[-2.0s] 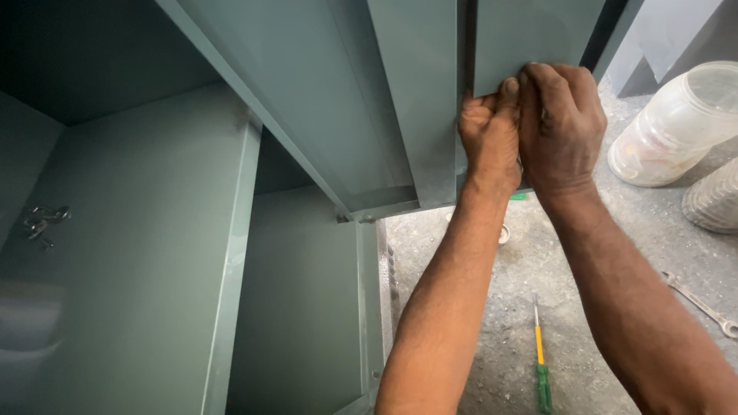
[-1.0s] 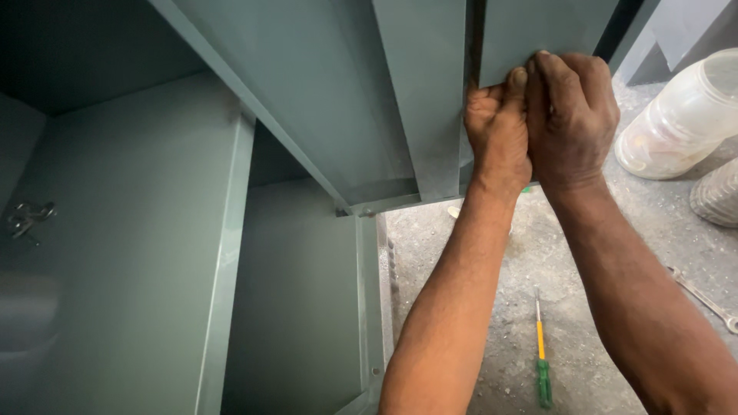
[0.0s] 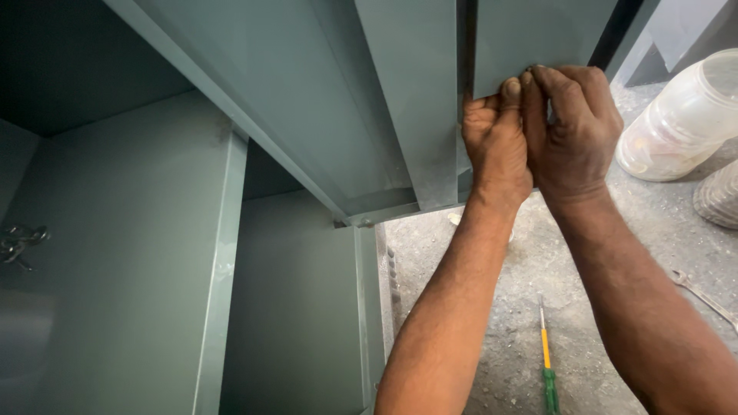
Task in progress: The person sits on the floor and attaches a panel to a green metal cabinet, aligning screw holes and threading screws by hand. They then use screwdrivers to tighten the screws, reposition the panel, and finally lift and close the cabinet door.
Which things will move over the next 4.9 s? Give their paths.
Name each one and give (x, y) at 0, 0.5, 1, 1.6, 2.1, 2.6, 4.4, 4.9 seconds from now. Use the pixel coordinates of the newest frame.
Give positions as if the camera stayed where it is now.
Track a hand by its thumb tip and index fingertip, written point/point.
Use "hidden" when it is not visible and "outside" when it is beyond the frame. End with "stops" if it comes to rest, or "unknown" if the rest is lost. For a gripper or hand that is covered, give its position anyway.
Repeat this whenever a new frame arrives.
green metal cabinet door: (381, 98) (381, 98) (381, 98) (381, 98) (381, 98) (381, 98) (381, 98) (392, 131)
green rectangular metal cover panel: (536, 31) (537, 33) (537, 33) (537, 32) (498, 70) (474, 82) hidden hidden
left hand: (512, 81)/(523, 79) (509, 82)/(524, 84) (514, 81)/(525, 82) (515, 81)/(524, 78) (514, 81)/(531, 87) (502, 86)/(502, 97) unknown

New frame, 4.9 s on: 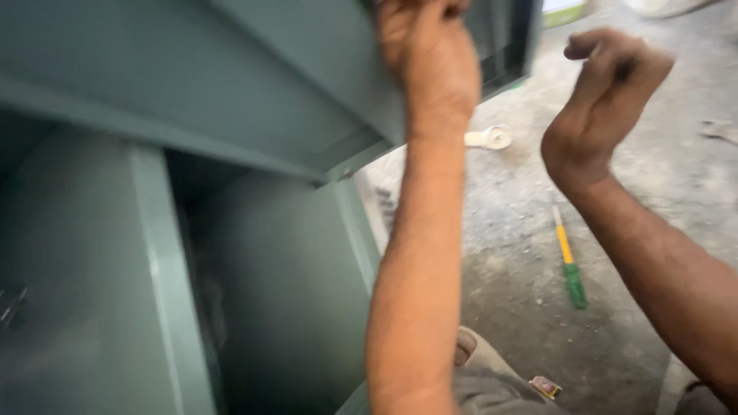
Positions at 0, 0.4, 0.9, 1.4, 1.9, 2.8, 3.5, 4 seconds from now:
short green-handled screwdriver: hidden hidden (399, 12) (399, 12) (399, 12) (565, 46) outside outside
green metal cabinet door: (288, 75) (287, 5) (263, 87) (314, 212) (332, 224) (305, 185) outside (327, 7)
left hand: outside outside (365, 98)/(365, 67) (385, 196)/(379, 180) (396, 212)/(391, 207) (410, 141)/(409, 153) outside outside

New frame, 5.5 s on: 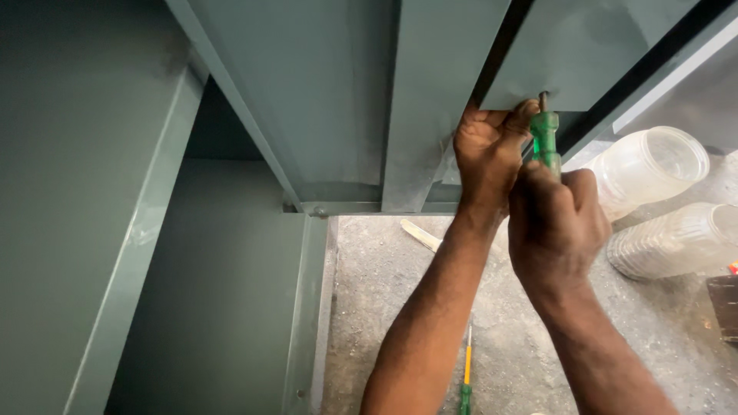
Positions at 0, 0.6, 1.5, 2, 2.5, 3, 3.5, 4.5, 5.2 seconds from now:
short green-handled screwdriver: (545, 144) (587, 130) (580, 113) (556, 128) (563, 141) (566, 127) (572, 144) (526, 317) (579, 224)
green rectangular metal cover panel: (582, 40) (577, 46) (593, 36) (570, 45) (575, 46) (577, 46) (574, 56) (555, 11) (576, 8)
small metal screw: (544, 93) (547, 95) (543, 91) (542, 89) (541, 92) (544, 91) (546, 91) (508, 97) (525, 88)
left hand: (536, 106)/(530, 97) (533, 117)/(531, 106) (549, 100)/(540, 96) (538, 96)/(532, 97) (535, 101)/(529, 95) (537, 101)/(531, 92) (542, 103)/(537, 97) (513, 101)/(506, 94) (523, 95)/(517, 92)
right hand: (522, 182)/(536, 176) (596, 153)/(611, 147) (571, 141)/(607, 130) (542, 164)/(576, 151) (554, 149)/(575, 133) (544, 149)/(555, 134) (564, 161)/(564, 143) (513, 313)/(531, 310) (573, 243)/(590, 231)

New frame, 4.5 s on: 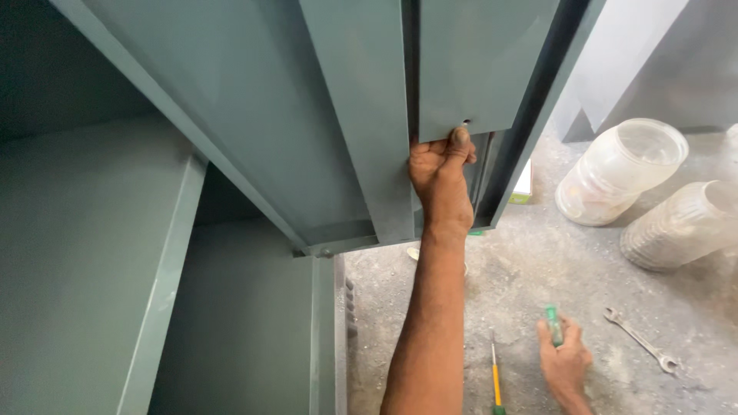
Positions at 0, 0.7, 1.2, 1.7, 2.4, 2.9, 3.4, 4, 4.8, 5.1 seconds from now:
short green-handled screwdriver: (555, 325) (552, 220) (524, 154) (507, 152) (491, 147) (477, 136) (514, 144) (504, 145) (509, 141) (489, 143)
green rectangular metal cover panel: (479, 52) (495, 47) (510, 45) (520, 40) (521, 33) (515, 49) (506, 49) (503, 48) (509, 58) (511, 48)
small metal screw: (466, 123) (476, 114) (487, 108) (486, 108) (477, 110) (484, 113) (476, 112) (473, 111) (480, 113) (481, 111)
left hand: (466, 127)/(460, 122) (474, 121)/(470, 119) (481, 117)/(474, 113) (487, 116)/(484, 115) (487, 112)/(486, 107) (474, 126)/(474, 113) (478, 116)/(474, 109) (477, 113)/(477, 112) (484, 121)/(480, 121) (480, 120)/(479, 117)
right hand: (542, 323)/(560, 317) (554, 239)/(567, 225) (525, 174)/(552, 169) (499, 174)/(521, 168) (482, 179)/(492, 159) (459, 180)/(473, 165) (509, 161)/(519, 134) (498, 165)/(509, 127) (498, 160)/(506, 133) (478, 186)/(482, 145)

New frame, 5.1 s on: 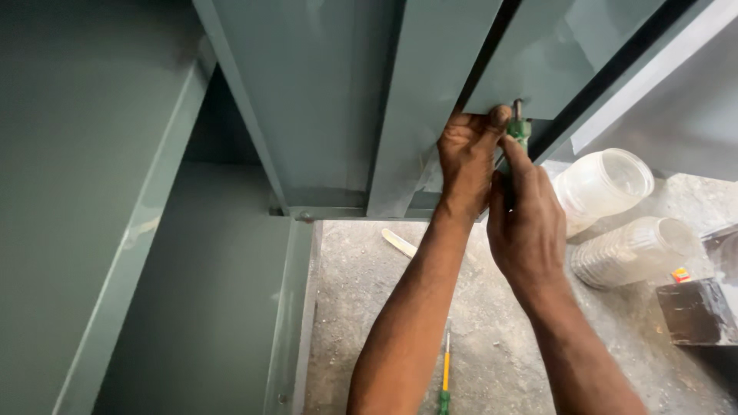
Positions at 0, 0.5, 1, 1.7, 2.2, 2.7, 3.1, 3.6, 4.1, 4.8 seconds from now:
short green-handled screwdriver: (518, 136) (538, 138) (472, 167) (465, 154) (479, 152) (463, 149) (455, 147) (462, 155) (457, 159) (446, 154)
green metal cabinet door: (415, 98) (415, 98) outside outside outside outside outside outside outside outside
green rectangular metal cover panel: (558, 46) (533, 59) (476, 48) (450, 58) (445, 44) (443, 38) (446, 36) (439, 41) (428, 49) (417, 49)
small metal screw: (519, 101) (508, 105) (471, 126) (466, 125) (482, 119) (465, 118) (462, 120) (465, 119) (457, 124) (452, 120)
left hand: (506, 112)/(504, 109) (495, 112)/(495, 118) (449, 142)/(444, 144) (440, 142)/(444, 142) (451, 142)/(453, 144) (439, 137)/(441, 132) (445, 141)/(447, 139) (442, 133)/(440, 135) (423, 134)/(428, 146) (427, 127)/(425, 133)
right hand: (495, 177)/(510, 136) (538, 157)/(543, 131) (471, 183)/(481, 166) (466, 161)/(466, 154) (476, 161)/(489, 143) (461, 153)/(468, 144) (449, 156)/(462, 148) (458, 163)/(473, 146) (450, 168)/(468, 153) (442, 167)/(454, 147)

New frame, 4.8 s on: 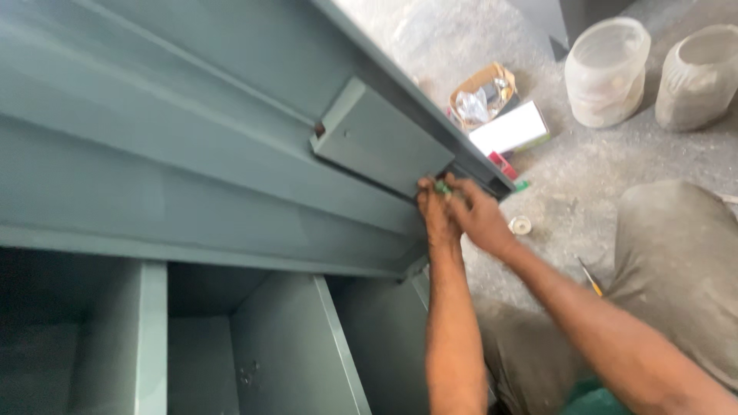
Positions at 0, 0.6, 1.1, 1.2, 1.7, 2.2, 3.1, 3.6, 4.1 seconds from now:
short green-handled screwdriver: (444, 189) (431, 197) (423, 208) (424, 206) (438, 194) (445, 183) stops
green metal cabinet door: (259, 161) (240, 148) (211, 168) (225, 163) (263, 149) (287, 175) (293, 178) stops
green rectangular metal cover panel: (386, 148) (366, 164) (362, 180) (365, 175) (388, 149) (405, 134) stops
small metal screw: (425, 180) (420, 182) hidden hidden hidden (435, 173) (437, 171) stops
left hand: (429, 174)/(432, 175) (418, 190)/(422, 190) (412, 197)/(418, 197) (412, 195)/(418, 195) (429, 176)/(433, 177) (441, 171)/(447, 173) (439, 172)/(448, 170) (440, 172)/(447, 171) (446, 169)/(449, 167)
right hand: (447, 199)/(446, 180) (437, 209)/(438, 190) (428, 214)/(424, 202) (429, 212)/(424, 201) (436, 201)/(437, 179) (445, 189)/(454, 178) (453, 185)/(453, 172) (454, 191)/(460, 175) (450, 185)/(455, 172)

